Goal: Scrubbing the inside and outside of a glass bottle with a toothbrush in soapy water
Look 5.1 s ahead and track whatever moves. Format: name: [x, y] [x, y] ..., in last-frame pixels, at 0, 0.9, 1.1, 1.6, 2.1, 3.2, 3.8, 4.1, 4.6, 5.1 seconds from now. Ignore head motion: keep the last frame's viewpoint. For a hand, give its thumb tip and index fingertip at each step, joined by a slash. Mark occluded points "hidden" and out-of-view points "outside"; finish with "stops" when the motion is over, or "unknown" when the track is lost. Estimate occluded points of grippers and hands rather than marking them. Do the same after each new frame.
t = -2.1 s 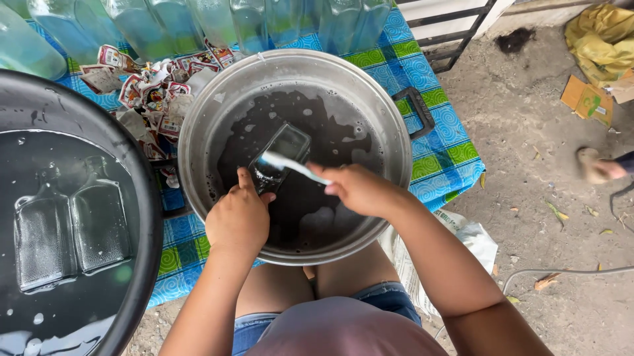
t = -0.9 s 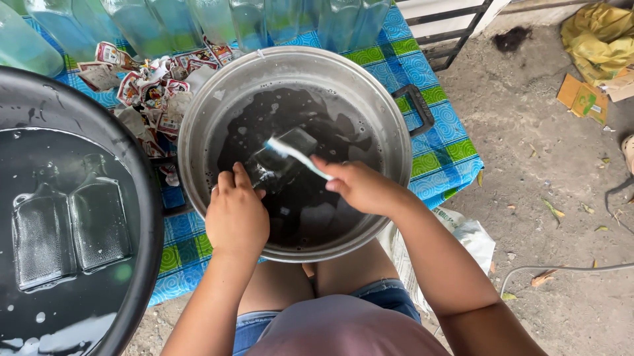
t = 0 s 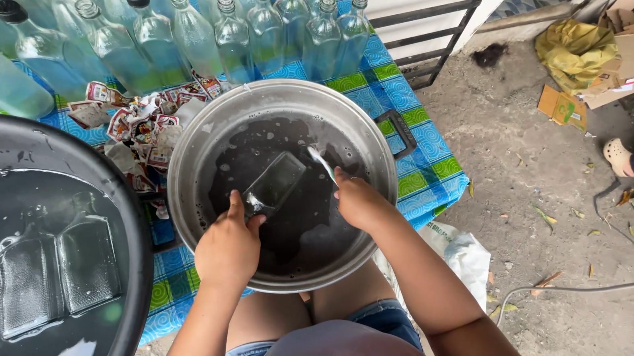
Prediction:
small clear square glass bottle: [274, 184] [268, 183] [271, 182] [271, 182] [275, 184] [277, 183] [271, 182] [271, 183] [272, 181] [261, 180]
white and teal toothbrush: [328, 169] [310, 172] [294, 194] [333, 163] [294, 190] [325, 163] [308, 175] [310, 172] [287, 196] [324, 162]
right hand: [338, 194]/[339, 171] [328, 199]/[314, 175] [320, 211]/[304, 190] [339, 189]/[343, 165] [321, 210]/[303, 187] [338, 191]/[337, 168] [326, 201]/[308, 179] [325, 202]/[307, 178] [315, 208]/[296, 189] [332, 187]/[333, 163]

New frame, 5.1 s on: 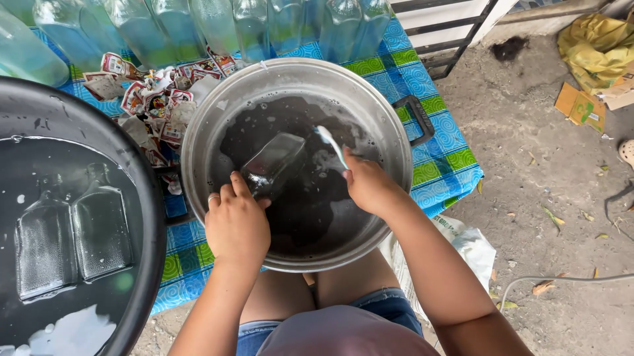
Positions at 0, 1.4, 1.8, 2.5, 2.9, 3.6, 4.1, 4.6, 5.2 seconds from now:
small clear square glass bottle: [272, 164] [277, 163] [280, 168] [284, 167] [276, 162] [283, 171] [286, 167] stops
white and teal toothbrush: [337, 149] [341, 148] [318, 158] [337, 153] [325, 144] [321, 158] [344, 154] [301, 183] [329, 153]
left hand: [265, 203]/[232, 176] [265, 199]/[244, 165] [270, 210]/[239, 182] [280, 198]/[242, 183] [265, 197]/[237, 163] [275, 215]/[241, 185] [276, 196]/[246, 178] [271, 206]/[243, 177] [283, 206]/[245, 185]
right hand: [344, 174]/[346, 150] [349, 173]/[350, 150] [335, 185]/[323, 167] [344, 176]/[342, 155] [338, 175]/[335, 154] [333, 187]/[326, 172] [350, 180]/[355, 156] [325, 195]/[313, 177] [341, 180]/[334, 164]

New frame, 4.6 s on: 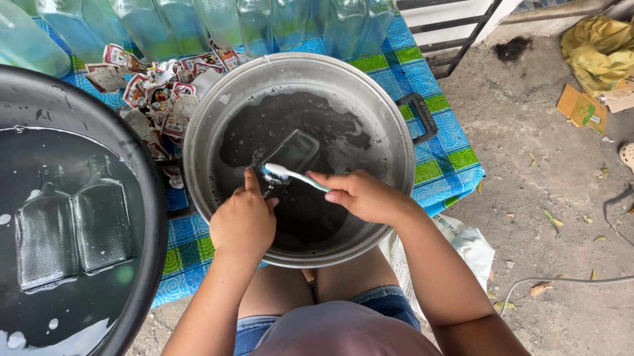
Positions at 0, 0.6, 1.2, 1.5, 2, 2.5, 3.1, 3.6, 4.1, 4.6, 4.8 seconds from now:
white and teal toothbrush: [304, 179] [333, 150] [351, 149] [303, 183] [322, 155] [351, 147] [325, 151] [331, 162] [315, 145] [318, 156] [307, 169]
left hand: [274, 202]/[245, 173] [285, 202]/[247, 180] [267, 190]/[244, 161] [271, 206]/[242, 173] [284, 204]/[244, 174] [279, 193]/[246, 173] [280, 205]/[243, 171] [290, 201]/[244, 177] [268, 190]/[236, 160] [272, 197]/[250, 173] [269, 196]/[248, 171]
right hand: [328, 192]/[317, 174] [344, 177]/[337, 161] [355, 173]/[362, 154] [330, 195]/[316, 177] [337, 186]/[327, 170] [355, 175]/[362, 152] [341, 178]/[332, 161] [345, 184]/[339, 164] [338, 176]/[330, 160] [337, 181]/[330, 176] [332, 187]/[323, 177]

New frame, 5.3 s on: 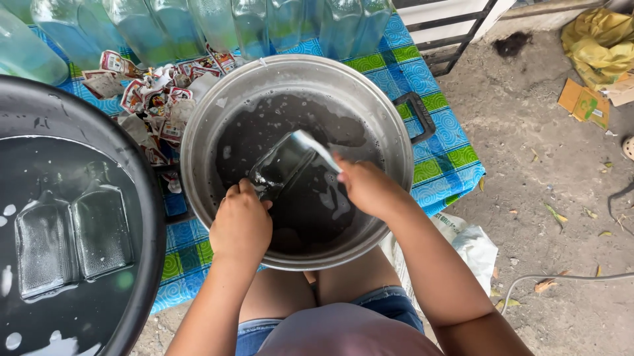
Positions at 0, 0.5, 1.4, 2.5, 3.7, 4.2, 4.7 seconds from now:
white and teal toothbrush: [324, 153] [301, 159] [313, 208] [322, 155] [306, 163] [340, 152] [307, 165]
left hand: [270, 208]/[244, 188] [268, 201]/[249, 165] [253, 210]/[245, 154] [265, 199]/[238, 172] [270, 201]/[243, 173] [265, 195]/[241, 174] [262, 202]/[237, 172]
right hand: [337, 183]/[330, 169] [325, 180]/[311, 158] [336, 201]/[333, 199] [337, 183]/[331, 169] [335, 185]/[325, 163] [350, 179]/[349, 161] [336, 188]/[322, 168]

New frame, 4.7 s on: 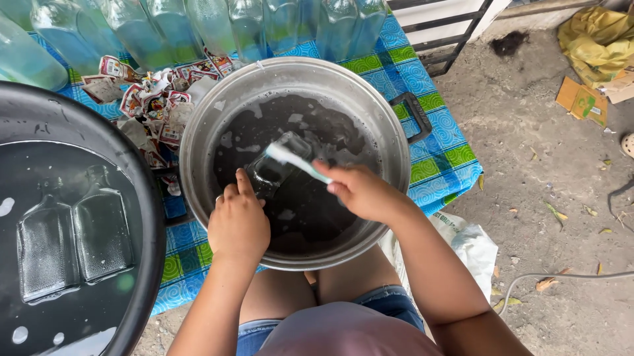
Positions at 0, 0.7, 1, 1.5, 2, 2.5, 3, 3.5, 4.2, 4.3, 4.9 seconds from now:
white and teal toothbrush: [304, 166] [300, 177] [313, 157] [309, 166] [311, 157] [345, 151] [319, 158] [298, 177] [340, 151] [335, 147] [301, 183]
left hand: [260, 204]/[236, 175] [267, 205]/[235, 180] [267, 201]/[236, 179] [266, 199]/[237, 177] [272, 197]/[240, 182] [257, 198]/[234, 167] [266, 200]/[238, 178] [267, 198]/[239, 177] [253, 200]/[233, 169] [255, 203]/[233, 174] [266, 211]/[233, 183]
right hand: [333, 188]/[319, 169] [330, 194]/[317, 173] [336, 184]/[326, 161] [337, 189]/[325, 169] [335, 186]/[323, 165] [352, 174]/[358, 156] [339, 186]/[327, 167] [329, 195]/[310, 171] [352, 177]/[352, 155] [348, 176]/[345, 152] [331, 197]/[314, 178]

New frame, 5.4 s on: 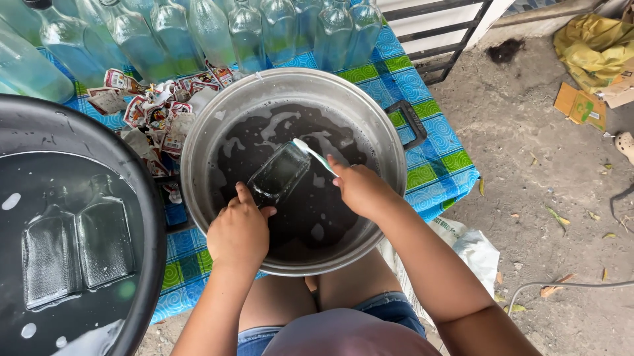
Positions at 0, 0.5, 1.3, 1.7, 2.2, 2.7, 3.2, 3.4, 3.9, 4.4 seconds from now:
small clear square glass bottle: [279, 174] [282, 176] [290, 161] [283, 149] [272, 163] [276, 169] [281, 171] [280, 172] [277, 173] [272, 171]
white and teal toothbrush: [320, 158] [330, 158] [331, 164] [328, 129] [314, 153] [311, 160] [304, 178] [300, 190] [309, 168] [316, 156]
left hand: [273, 211]/[235, 189] [285, 213]/[239, 181] [298, 175]/[275, 137] [290, 172]/[269, 131] [280, 183]/[258, 138] [277, 187]/[270, 146] [278, 192]/[277, 149] [275, 193]/[277, 148] [282, 195]/[275, 150] [281, 192]/[271, 146]
right hand: [333, 184]/[325, 167] [344, 181]/[343, 161] [349, 182]/[345, 169] [342, 159]/[341, 146] [330, 173]/[331, 168] [328, 177]/[329, 171] [326, 185]/[326, 180] [327, 189]/[322, 183] [330, 180]/[329, 176] [333, 178]/[334, 173]

